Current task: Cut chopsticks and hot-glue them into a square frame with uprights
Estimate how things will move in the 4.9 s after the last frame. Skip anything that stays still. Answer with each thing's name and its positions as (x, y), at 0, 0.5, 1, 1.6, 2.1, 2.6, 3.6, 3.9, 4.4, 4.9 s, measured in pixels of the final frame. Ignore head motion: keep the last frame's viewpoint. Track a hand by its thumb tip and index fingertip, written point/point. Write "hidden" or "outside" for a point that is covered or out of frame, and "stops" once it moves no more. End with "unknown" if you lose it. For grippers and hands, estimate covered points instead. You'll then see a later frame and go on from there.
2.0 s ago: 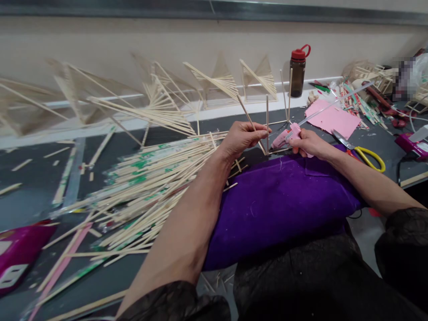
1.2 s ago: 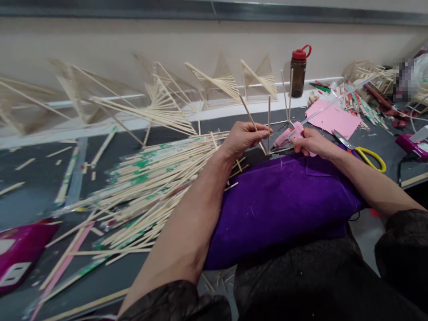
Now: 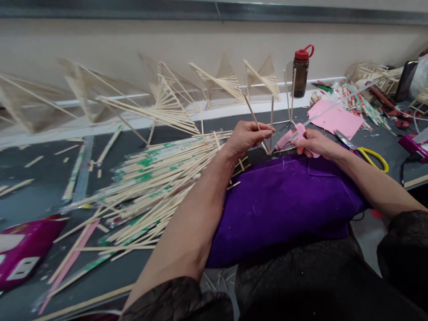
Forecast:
pink hot glue gun: (292, 136) (296, 132) (300, 131) (302, 128) (299, 128) (313, 126) (338, 123) stops
wooden chopstick: (272, 124) (271, 123) (275, 128) (286, 138) (293, 147) (300, 155) (293, 154) (293, 154) (287, 141) (280, 124)
wooden chopstick: (257, 124) (257, 123) (258, 124) (271, 132) (278, 128) (267, 122) (262, 117) stops
left hand: (272, 133)/(274, 133) (272, 134)/(274, 133) (271, 137)/(272, 135) (272, 144)/(273, 138) (273, 149)/(271, 148) (269, 148)/(269, 146) stops
right hand: (291, 143)/(296, 147) (295, 139)/(300, 147) stops

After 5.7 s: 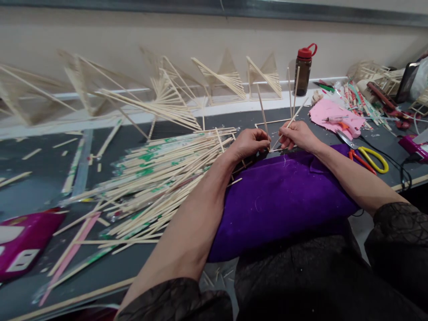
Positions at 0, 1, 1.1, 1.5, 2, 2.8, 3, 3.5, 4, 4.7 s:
wooden chopstick: (290, 123) (276, 120) (277, 120) (276, 121) (281, 119) stops
left hand: (269, 146)/(270, 144) (269, 145)/(269, 144) (269, 145)/(269, 144) (269, 145)/(269, 144) (269, 145)/(270, 144) (270, 152)/(269, 151) stops
right hand: (277, 130)/(279, 135) (268, 132)/(269, 138) (268, 133)/(270, 139) (267, 133)/(269, 137) (271, 130)/(272, 138) (272, 138)/(271, 145) stops

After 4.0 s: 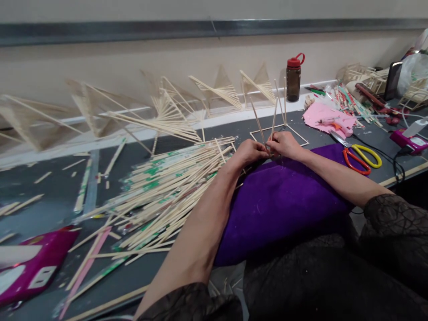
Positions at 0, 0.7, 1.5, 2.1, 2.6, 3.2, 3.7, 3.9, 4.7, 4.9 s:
wooden chopstick: (274, 125) (275, 127) (279, 126) (266, 127) (269, 124) (269, 125) (267, 128) (272, 126) (282, 130) (274, 128)
left hand: (268, 156)/(266, 158) (268, 156)/(266, 158) (265, 150)/(267, 146) (265, 157)/(267, 158) (268, 156)/(267, 157) (267, 157)/(267, 156) (266, 158)/(268, 157) (266, 156)/(268, 155) (264, 148)/(265, 145) (266, 144)/(266, 138)

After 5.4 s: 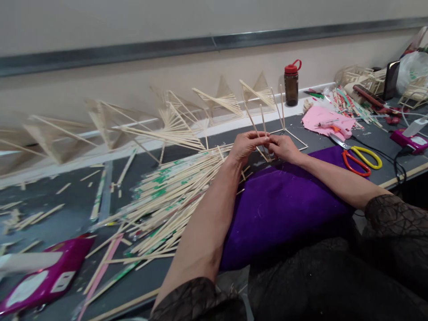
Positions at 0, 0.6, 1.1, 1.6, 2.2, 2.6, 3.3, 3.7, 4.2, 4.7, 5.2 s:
pink hot glue gun: (331, 126) (331, 126) hidden hidden (297, 141) (297, 135) (293, 141) (286, 142) stops

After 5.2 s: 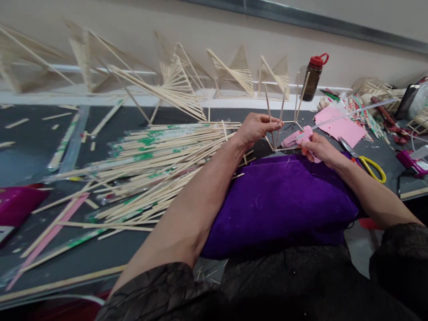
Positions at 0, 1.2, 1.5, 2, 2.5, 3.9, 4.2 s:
right hand: (297, 144)/(301, 145) (298, 144)/(304, 147) (297, 146)/(304, 154) (297, 150)/(304, 158) stops

